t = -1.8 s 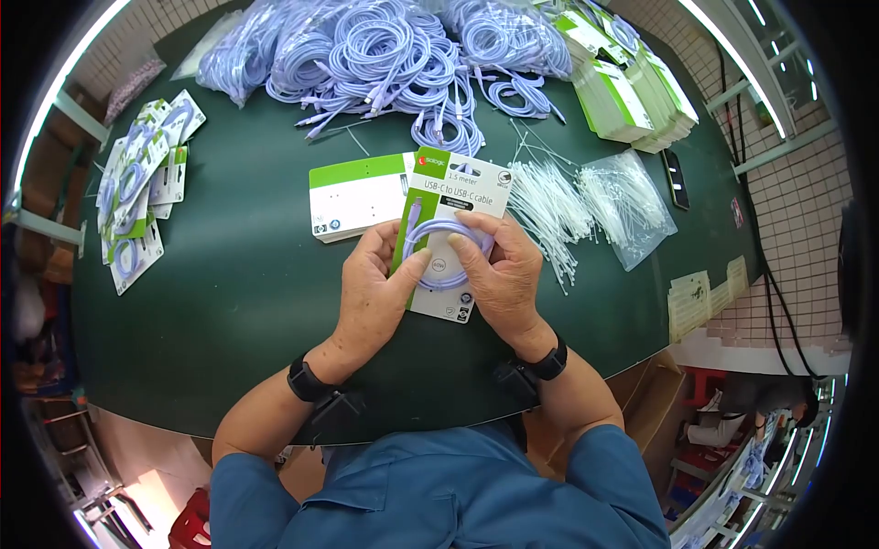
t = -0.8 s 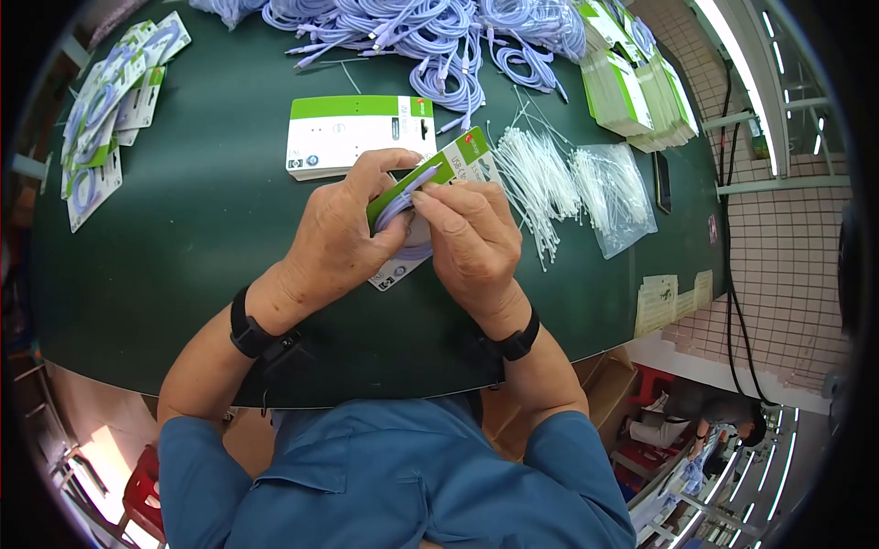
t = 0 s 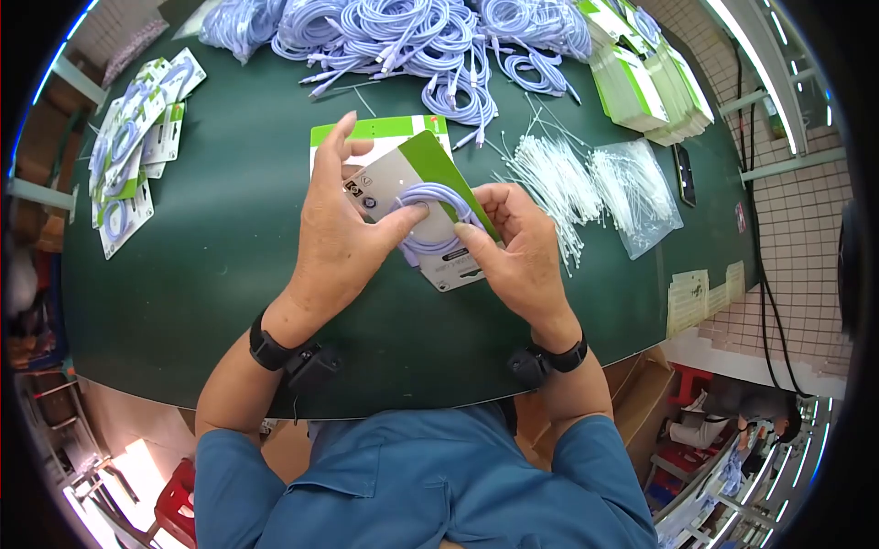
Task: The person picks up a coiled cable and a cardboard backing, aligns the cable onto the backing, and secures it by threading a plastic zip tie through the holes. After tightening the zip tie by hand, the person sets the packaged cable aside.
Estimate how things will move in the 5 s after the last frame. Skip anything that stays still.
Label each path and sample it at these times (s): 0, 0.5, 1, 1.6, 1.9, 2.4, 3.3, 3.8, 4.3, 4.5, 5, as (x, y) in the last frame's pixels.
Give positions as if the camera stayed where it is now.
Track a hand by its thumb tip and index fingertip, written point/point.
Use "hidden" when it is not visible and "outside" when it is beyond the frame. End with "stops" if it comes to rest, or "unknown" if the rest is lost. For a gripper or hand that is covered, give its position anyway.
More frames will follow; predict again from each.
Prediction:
green and white cardboard backing: (423, 211) (417, 214) (423, 212) (423, 214) (426, 217) (464, 268) (413, 194) (403, 188) stops
white plastic zip tie: hidden hidden hidden hidden (465, 193) (494, 207) (432, 153) (421, 147) (422, 146) (422, 149) (447, 160)
white plastic zip tie: hidden hidden hidden hidden hidden hidden (509, 224) (513, 191) (485, 184) (492, 194) (490, 277)
left hand: (413, 199)/(378, 136) (410, 204)/(400, 179) (401, 188)/(405, 174) (393, 192)/(404, 185) (410, 228)/(427, 209) (458, 297)/(473, 265) (410, 226)/(413, 212) (410, 227)/(408, 207) (409, 232)/(405, 210) (408, 230)/(402, 211) (408, 237)/(406, 226)
right hand: (459, 230)/(466, 194) (444, 237)/(453, 202) (445, 237)/(451, 205) (528, 207)/(534, 203) (529, 198)/(533, 200) (530, 197)/(528, 201) (514, 186)/(502, 179) (499, 196)/(489, 185) (489, 195)/(485, 186) (494, 200)/(495, 190) (459, 261)/(481, 255)

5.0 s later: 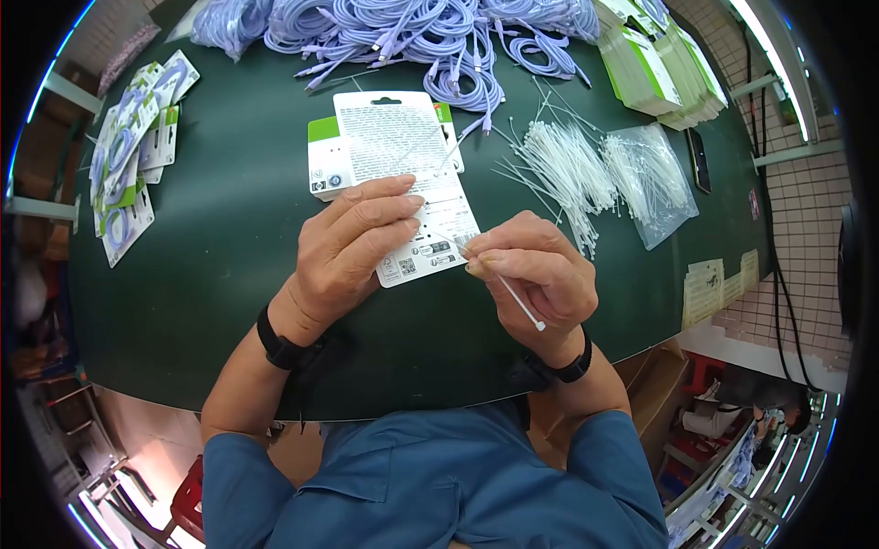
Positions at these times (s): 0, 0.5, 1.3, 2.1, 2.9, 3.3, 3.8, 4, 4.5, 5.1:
green and white cardboard backing: (402, 185) (402, 187) (414, 197) (469, 255) (444, 263) (448, 254) (445, 241) (446, 233) (441, 243) (432, 217)
coiled lavender cable: hidden hidden hidden (464, 289) (449, 275) (453, 260) (449, 247) (452, 242) (442, 240) (440, 223)
white plastic zip tie: (450, 151) (450, 153) (468, 155) (463, 225) hidden hidden hidden hidden hidden hidden
white plastic zip tie: (500, 280) (489, 273) (475, 269) (493, 196) (456, 254) (451, 240) (451, 229) (452, 227) (440, 223) (445, 229)
left hand: (412, 235)/(408, 225) (413, 237)/(409, 226) (424, 255)/(424, 239) (446, 270)/(447, 251) (435, 246)/(437, 203) (440, 247)/(434, 201) (434, 235)/(426, 190) (433, 231)/(423, 191) (429, 223)/(426, 190) (420, 209)/(418, 166)
right hand: (466, 262)/(489, 257) (458, 261)/(477, 256) (453, 264)/(459, 255) (524, 239)/(528, 215) (460, 258)/(462, 260) (465, 250)/(463, 253) (465, 237)/(465, 236) (460, 237)/(457, 239) (455, 237)/(443, 234) (448, 253)/(464, 258)

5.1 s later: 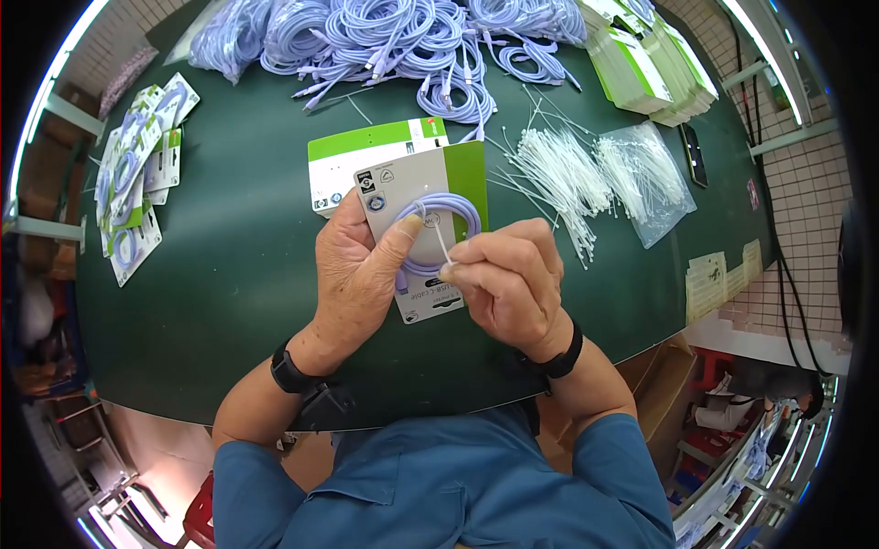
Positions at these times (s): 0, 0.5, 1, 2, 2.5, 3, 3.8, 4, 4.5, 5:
green and white cardboard backing: (429, 229) (428, 233) (433, 236) (452, 269) (451, 260) (452, 261) (454, 263) (454, 262) (448, 263) (471, 282)
coiled lavender cable: (437, 235) (438, 237) (441, 240) (457, 270) (453, 263) (453, 267) (452, 272) (452, 270) (451, 269) (475, 293)
white plastic zip tie: (441, 240) (435, 247) (439, 244) (476, 212) (458, 248) (458, 249) (465, 260) (464, 257) (459, 245) (475, 279)
left hand: (416, 222)/(413, 181) (416, 225)/(414, 185) (417, 225)/(418, 188) (446, 250)/(447, 215) (438, 248)/(440, 209) unknown
right hand: (446, 263)/(460, 266) (429, 301)/(451, 303) (432, 298)/(455, 299) (471, 228)/(468, 213) (471, 262)/(463, 254) (469, 253)/(464, 247) (466, 242)/(462, 234) (465, 246)/(460, 238) (480, 237)/(475, 215) (484, 230)/(469, 231)

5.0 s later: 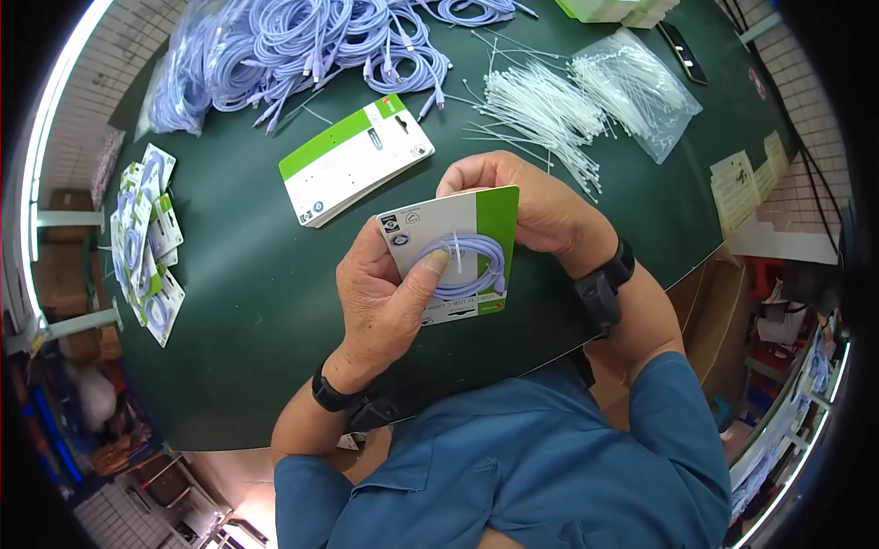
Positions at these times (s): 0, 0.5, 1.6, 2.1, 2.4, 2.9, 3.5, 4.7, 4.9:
green and white cardboard backing: (453, 255) (458, 257) (400, 231) (412, 230) (415, 208) (427, 210) (398, 225) hidden hidden
coiled lavender cable: (460, 266) (464, 270) (403, 231) (414, 226) (419, 205) (431, 208) (398, 217) hidden hidden
white plastic zip tie: (457, 251) (462, 249) (381, 199) (392, 195) (399, 173) (419, 169) (372, 186) hidden hidden
left hand: (442, 256)/(430, 219) (446, 260)/(434, 222) (371, 199)/(357, 174) (387, 215)/(374, 172) (418, 224)/(389, 176) (426, 237)/(413, 182) (384, 263)/(378, 229) (382, 33)/(368, 15) (404, 21)/outside
right hand: (450, 198)/(440, 202) (446, 193)/(450, 198) (418, 220)/(414, 201) (429, 207)/(421, 200) (434, 193)/(422, 173) (444, 173)/(424, 157) (436, 194)/(418, 171) (429, 224)/(429, 211) (427, 229)/(428, 218)

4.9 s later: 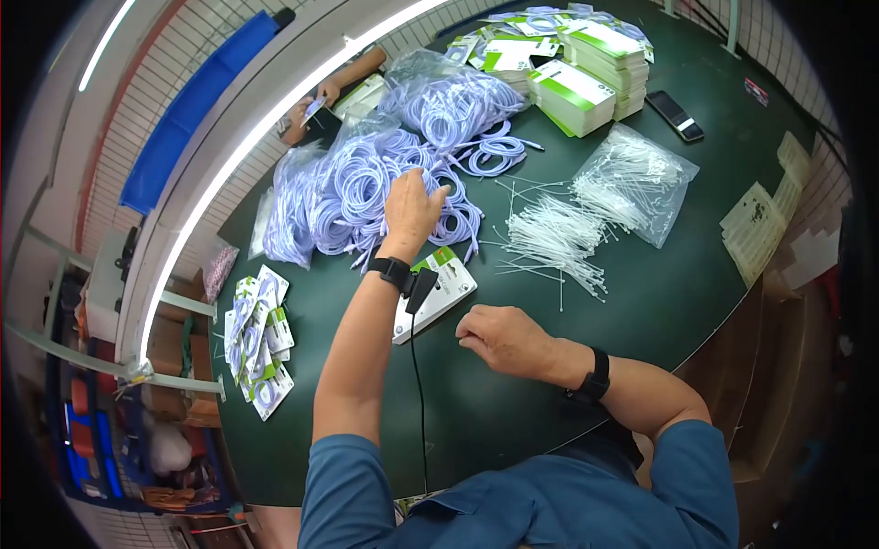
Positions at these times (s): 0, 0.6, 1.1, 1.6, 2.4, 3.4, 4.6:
coiled lavender cable: hidden (362, 186) (440, 314) (445, 321) (440, 305) (442, 352) (461, 365)
left hand: (441, 188)/(421, 172) (368, 173)/(366, 170) (441, 329)/(442, 326) (455, 354)/(460, 350) (400, 300)/(416, 274) (421, 318)/(433, 307) (462, 352)/(461, 335)
right hand: (464, 342)/(465, 335) (465, 338)/(465, 331) (466, 318)/(454, 317) (461, 323)/(453, 322) (465, 291)/(453, 294) (456, 349)/(449, 361) (463, 366)/(475, 365)

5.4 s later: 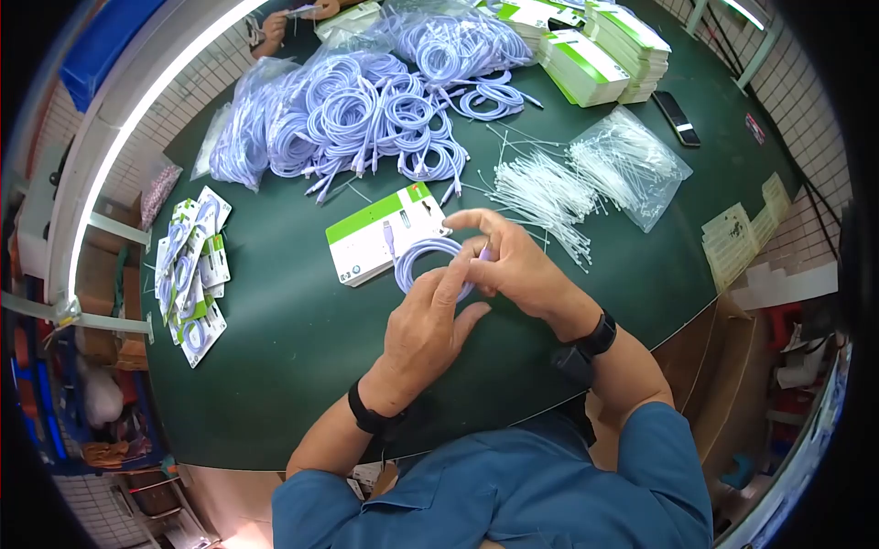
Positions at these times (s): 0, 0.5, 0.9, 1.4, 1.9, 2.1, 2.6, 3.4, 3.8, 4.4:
coiled lavender cable: (434, 269) (420, 287) (421, 297) (419, 296) (441, 240) (446, 227) (469, 195) (421, 251) (412, 290) (418, 269)
green and white cardboard backing: (387, 231) (387, 231) (387, 231) (387, 231) (387, 231) (384, 228) (355, 230) (399, 315) (411, 321) (424, 287)
left hand: (477, 307)/(465, 252) (443, 316)/(444, 306) (436, 340)/(449, 332) (426, 337)/(437, 328) (408, 255)/(375, 201) (409, 263)/(382, 202) (371, 247)/(368, 238) (430, 354)/(426, 335) (410, 338)/(424, 323) (431, 317)/(437, 294)
right hand: (452, 257)/(445, 246) (453, 300)/(436, 258) (449, 334)/(427, 307) (450, 335)/(445, 321) (461, 277)/(455, 268) (462, 266)/(457, 259) (480, 239)/(479, 228) (432, 290)/(430, 277) (438, 326)/(428, 313) (441, 310)/(435, 295)

